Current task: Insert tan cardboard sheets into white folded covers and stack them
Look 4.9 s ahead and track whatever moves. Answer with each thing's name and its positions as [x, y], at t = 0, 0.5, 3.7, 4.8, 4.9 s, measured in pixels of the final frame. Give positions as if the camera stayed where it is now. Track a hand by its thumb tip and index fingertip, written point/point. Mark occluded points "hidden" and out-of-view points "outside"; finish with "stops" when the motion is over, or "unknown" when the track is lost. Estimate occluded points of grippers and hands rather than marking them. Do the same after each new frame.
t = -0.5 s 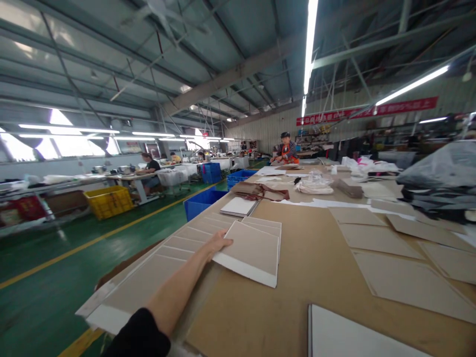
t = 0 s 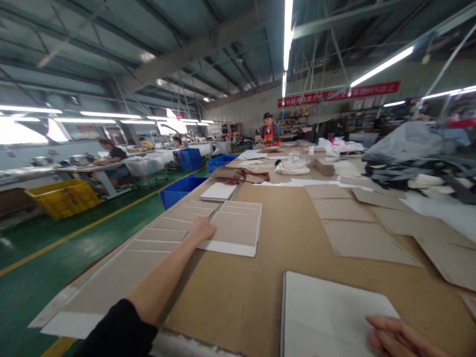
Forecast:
tan cardboard sheet: [364, 241] [364, 241] [359, 238] [302, 208] [310, 216]
left hand: [220, 223]/[217, 220] [292, 329]/[291, 290] unknown

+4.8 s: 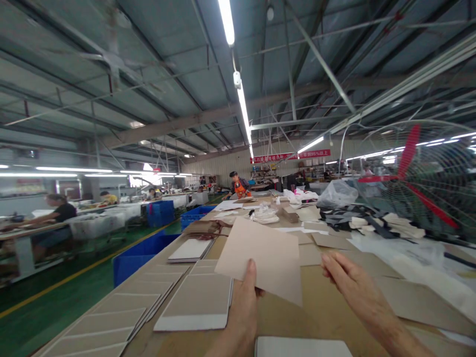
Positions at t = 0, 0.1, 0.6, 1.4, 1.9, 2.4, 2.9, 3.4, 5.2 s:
tan cardboard sheet: [262, 258] [267, 265] [284, 279] [324, 351] outside outside outside outside outside
left hand: [251, 263]/[253, 259] [254, 270]/[256, 266] [269, 291]/[269, 280] [264, 334]/[257, 312] outside outside outside outside outside
right hand: [321, 256]/[321, 270] [322, 260]/[317, 255] [329, 260]/[328, 254] [363, 314]/[366, 308] outside outside outside unknown

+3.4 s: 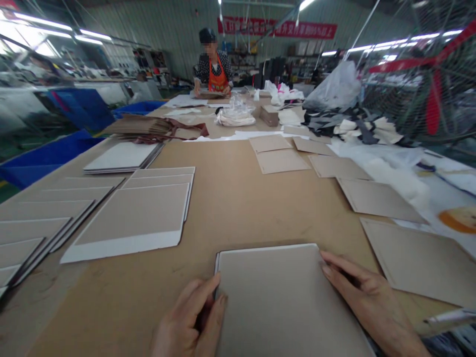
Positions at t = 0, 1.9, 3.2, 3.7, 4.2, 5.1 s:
tan cardboard sheet: [283, 305] [286, 293] [129, 234] stops
white folded cover: [268, 248] [268, 248] [98, 287] [66, 308] stops
left hand: [224, 300]/[225, 282] outside/[256, 295] [79, 231]/[89, 227] [117, 230]/[113, 215] [230, 223]/[234, 214] [242, 204]/[248, 202]

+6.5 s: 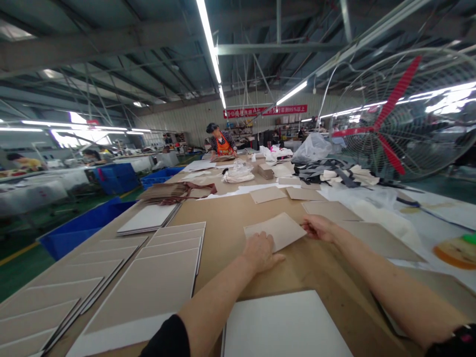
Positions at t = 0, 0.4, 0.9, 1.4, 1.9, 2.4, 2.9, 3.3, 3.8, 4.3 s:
tan cardboard sheet: [275, 232] [238, 196] [245, 242] [285, 256] [296, 295] outside outside outside outside [288, 356]
left hand: [284, 255]/[273, 244] [237, 205]/[239, 207] [244, 257]/[249, 255] [216, 286]/[242, 276] [229, 281]/[227, 261] outside outside outside/[239, 347] outside/[236, 342] outside/[235, 334]

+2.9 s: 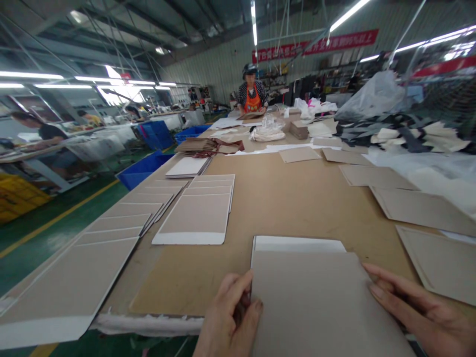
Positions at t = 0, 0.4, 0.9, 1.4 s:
tan cardboard sheet: [316, 305] [311, 285] [308, 283] [308, 281]
left hand: [260, 300]/[262, 277] [257, 267]/[264, 261] [257, 265]/[261, 258] [258, 267]/[260, 254]
right hand: [374, 289]/[364, 271] [355, 262]/[349, 255] [350, 264]/[344, 257] [347, 260]/[341, 254]

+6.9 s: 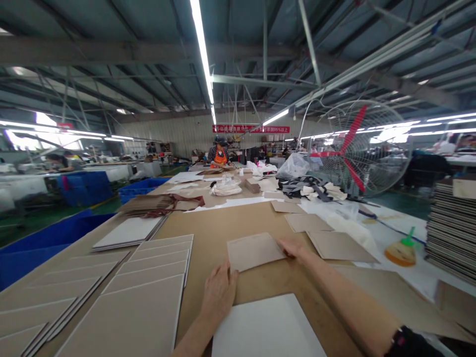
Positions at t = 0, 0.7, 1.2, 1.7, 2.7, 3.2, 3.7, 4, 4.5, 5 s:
tan cardboard sheet: [250, 248] [239, 244] [244, 270] [241, 299] hidden hidden outside outside outside outside
left hand: [232, 272]/[232, 265] [215, 265]/[221, 264] [206, 276]/[207, 286] [201, 301]/[195, 322] unknown

